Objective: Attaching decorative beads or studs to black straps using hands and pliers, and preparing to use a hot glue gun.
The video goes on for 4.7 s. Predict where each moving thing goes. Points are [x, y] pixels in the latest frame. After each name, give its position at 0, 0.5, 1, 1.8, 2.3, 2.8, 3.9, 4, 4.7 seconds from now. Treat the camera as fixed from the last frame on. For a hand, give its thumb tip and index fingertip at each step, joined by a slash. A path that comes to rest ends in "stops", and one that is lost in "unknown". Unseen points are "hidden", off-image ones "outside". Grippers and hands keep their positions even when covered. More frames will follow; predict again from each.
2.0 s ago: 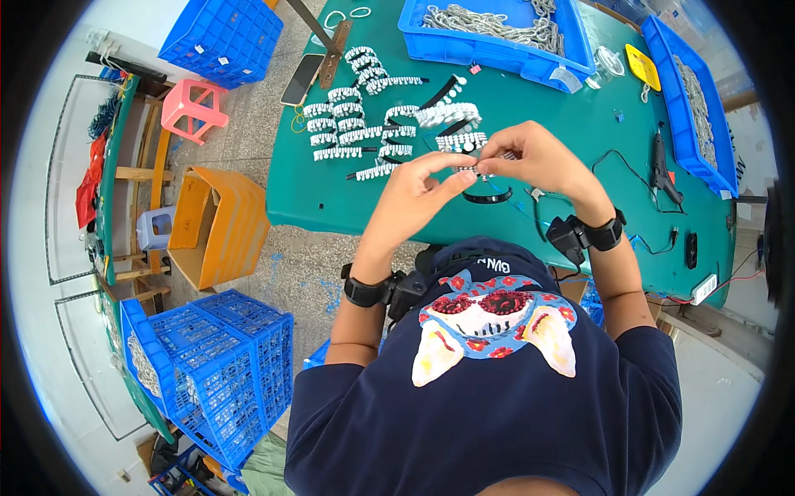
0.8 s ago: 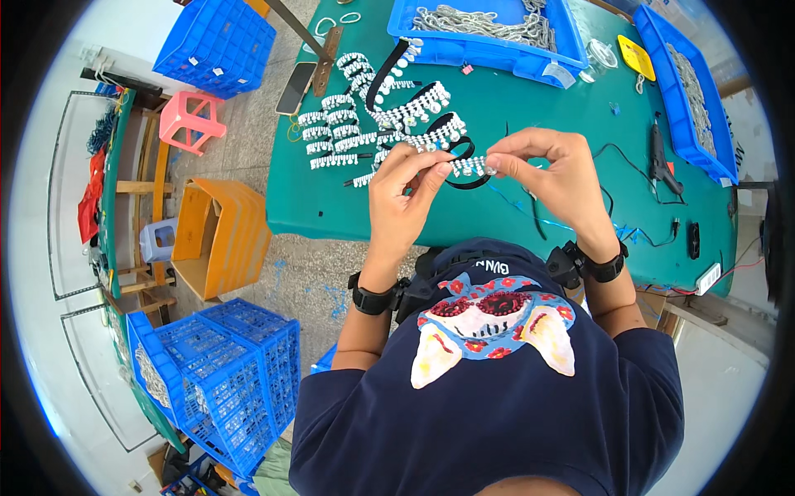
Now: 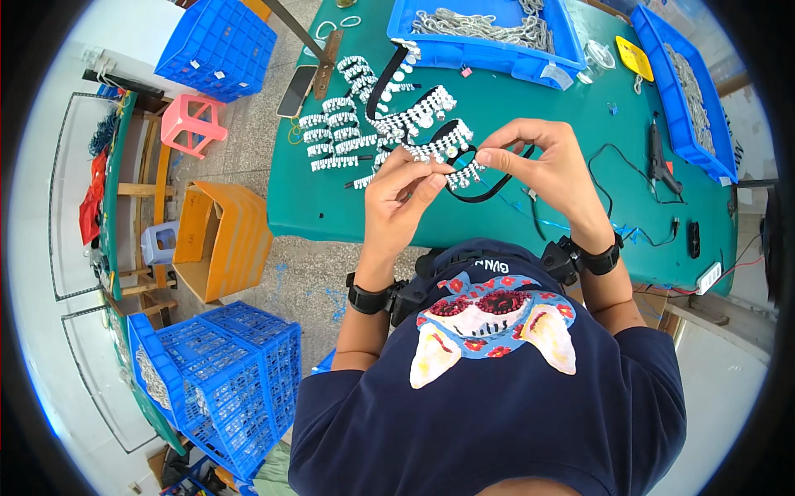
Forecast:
black spiral strap with beads: [425, 124] [440, 130] [428, 123] [358, 208] [214, 267] [156, 260] [127, 131] [125, 134] [106, 182]
pink plastic stool: [191, 124] [191, 124] [191, 124] [191, 124] [191, 124] [191, 124] [191, 124] [191, 124] [170, 128]
left hand: [444, 178]/[447, 166] [443, 182]/[454, 171] [452, 174]/[453, 168] [396, 235]/[391, 232] [237, 283]/[234, 282] [168, 272]/[169, 269] [124, 143]/[127, 140] [123, 144]/[126, 141] [106, 183]/[108, 180]
right hand: [484, 157]/[485, 148] [481, 177]/[480, 168] [495, 143]/[493, 149] [407, 227]/[413, 224] [243, 276]/[248, 274] [171, 266]/[177, 265] [132, 111]/[136, 111] [130, 112]/[134, 112] [118, 133]/[121, 133]

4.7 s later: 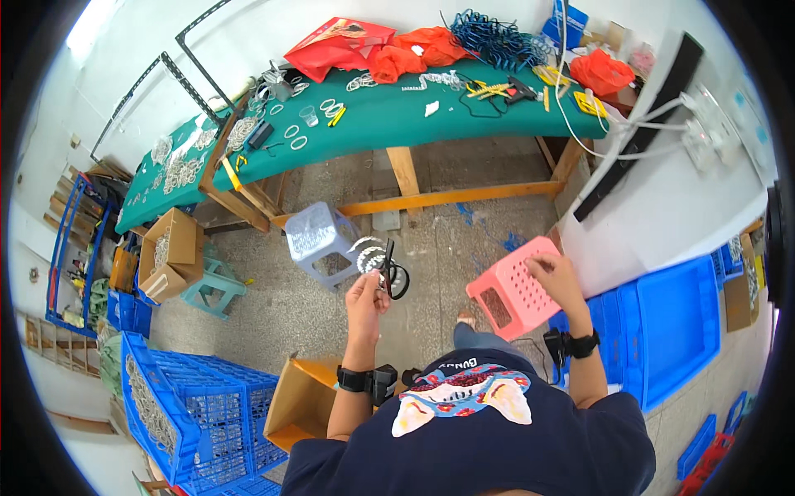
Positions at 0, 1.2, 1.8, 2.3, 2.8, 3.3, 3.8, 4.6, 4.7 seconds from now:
black spiral strap with beads: [378, 263] [334, 92] [362, 59] [376, 38] [379, 37] [378, 39] [369, 37] [375, 40] [378, 43]
silver beaded trim strip: [435, 79] [418, 63] [383, 35] [368, 11] stops
pink plastic stool: [519, 288] [415, 93] hidden hidden hidden hidden hidden hidden hidden
left hand: [372, 273]/[383, 277] [334, 98]/[339, 102] [367, 66]/[372, 68] [377, 46]/[386, 52] [378, 43]/[386, 49] [385, 50]/[385, 51] [377, 51]/[377, 49] [373, 54]/[379, 53] [378, 58]/[386, 57]
right hand: [527, 266]/[526, 265] [419, 98]/[420, 98] [396, 52]/[395, 57] [388, 44]/[394, 47] [391, 45]/[398, 45] [391, 46]/[396, 48] [389, 37]/[396, 41] [387, 45]/[389, 49] [388, 49]/[390, 52]

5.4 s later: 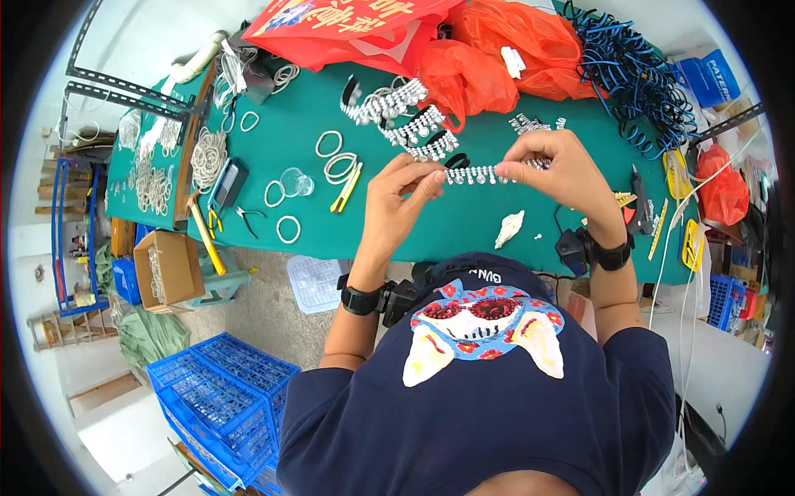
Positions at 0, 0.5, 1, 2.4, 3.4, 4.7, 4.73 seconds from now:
black spiral strap with beads: [410, 126] [407, 127] [397, 132] [415, 124] [434, 116] [389, 120] [389, 120]
silver beaded trim strip: [491, 174] [496, 182] [485, 171] [496, 197] [485, 188] [488, 156] [488, 157]
left hand: [440, 177]/[444, 171] [444, 178]/[447, 167] [438, 186]/[435, 178] [455, 190]/[456, 177] [460, 197]/[462, 184] [440, 177]/[438, 166] [441, 177]/[439, 166]
right hand: [501, 175]/[510, 176] [511, 190]/[520, 186] [502, 166]/[510, 161] [504, 202]/[513, 195] [489, 191]/[491, 181] [512, 154]/[509, 147] [511, 152]/[509, 145]

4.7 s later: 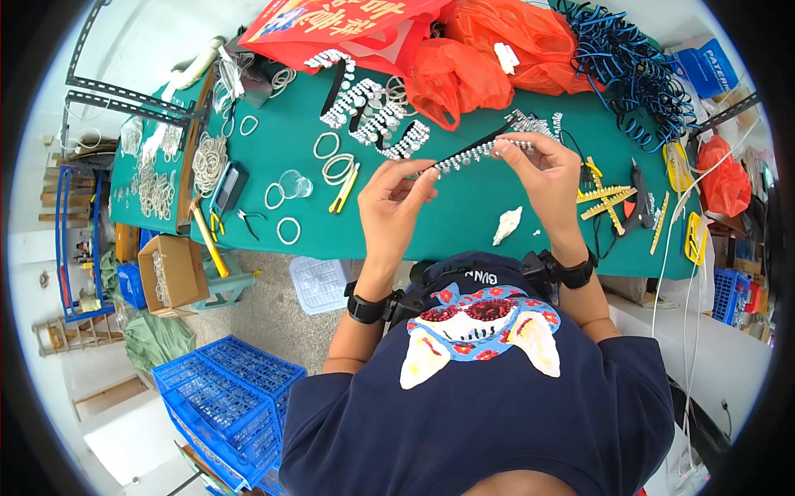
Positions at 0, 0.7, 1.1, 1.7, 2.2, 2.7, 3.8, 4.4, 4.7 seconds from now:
black spiral strap with beads: [379, 120] [387, 126] [408, 206] [432, 216] [448, 200] [434, 198] [360, 275] [323, 489] outside
silver beaded trim strip: [478, 153] [469, 153] [457, 191] [485, 205] [493, 189] [496, 174] [438, 232] [299, 465] outside
left hand: [432, 174]/[430, 163] [437, 181]/[435, 170] [441, 213]/[442, 208] [477, 211]/[483, 211] [491, 189]/[496, 192] [493, 186]/[495, 185] [436, 248]/[435, 236] [308, 468]/[307, 460] outside
right hand: [502, 147]/[500, 140] [487, 140]/[491, 131] [464, 172]/[474, 162] [483, 206]/[493, 202] [500, 186]/[505, 180] [507, 169]/[504, 162] [445, 222]/[438, 213] [297, 466]/[290, 465] outside

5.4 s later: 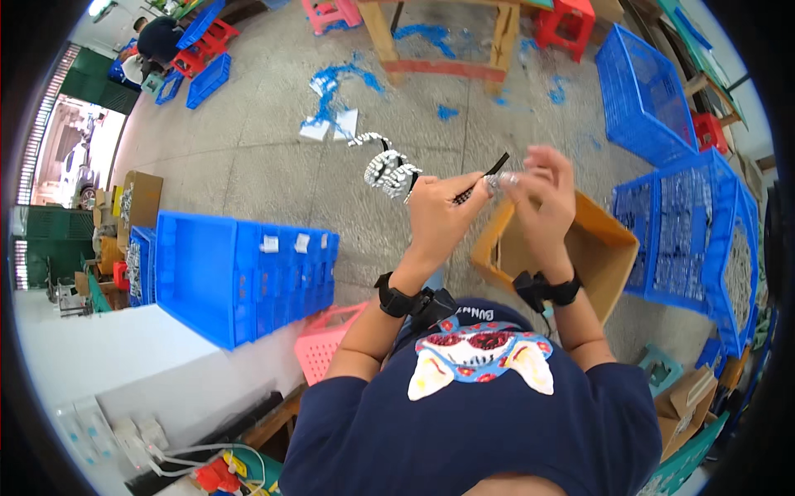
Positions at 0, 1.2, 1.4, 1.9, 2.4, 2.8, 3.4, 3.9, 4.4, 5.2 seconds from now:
black spiral strap with beads: [397, 174] outside outside outside outside outside [660, 28] [687, 51] outside outside
silver beaded trim strip: [493, 184] outside outside outside outside outside [660, 36] [684, 59] outside outside
left hand: [483, 184]/[482, 176] outside outside outside outside outside [663, 33]/[664, 40] [687, 54]/[690, 63] outside outside
right hand: [505, 181]/[510, 169] [605, 6]/[605, 5] outside [615, 120]/[618, 123] [545, 96]/[533, 113] [532, 81]/[519, 96] [506, 100]/[482, 101] [705, 112]/[704, 129] unknown

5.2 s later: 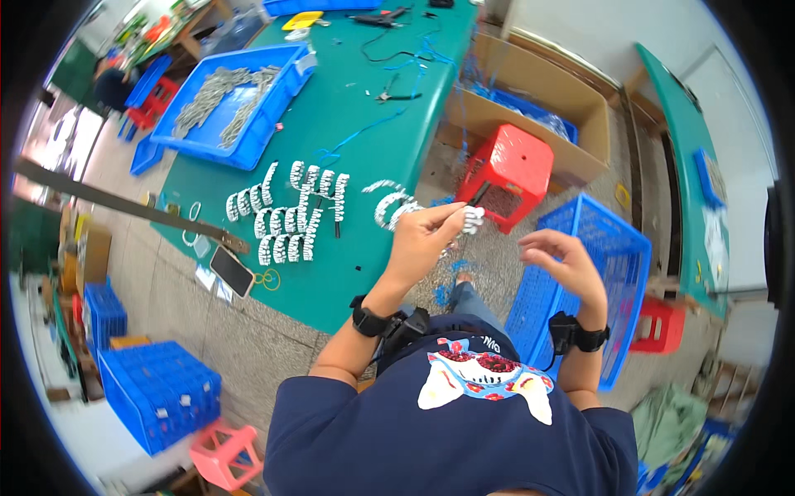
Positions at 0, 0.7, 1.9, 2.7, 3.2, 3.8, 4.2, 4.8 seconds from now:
black spiral strap with beads: [410, 213] [387, 162] [308, 77] [369, 59] [378, 54] [383, 53] [372, 57] [376, 59]
silver beaded trim strip: [472, 219] [384, 148] [347, 39] [357, 47] [374, 38] stops
green-handled cutting pliers: [395, 94] [395, 94] [380, 35] [369, 21] [364, 9] [376, 12] [370, 4] [359, 12]
left hand: [461, 215]/[471, 208] [370, 146]/[385, 141] [343, 43]/[336, 40] [353, 41]/[343, 42] [372, 41]/[370, 43] [365, 34]/[368, 40] [370, 41]/[376, 41] [378, 37]/[386, 42]
right hand: [529, 256]/[525, 244] [421, 125]/[416, 118] [398, 42]/[373, 38] [384, 28]/[364, 31] [370, 28]/[357, 22] [383, 25]/[374, 22] [373, 26]/[365, 20] [364, 28]/[357, 26]

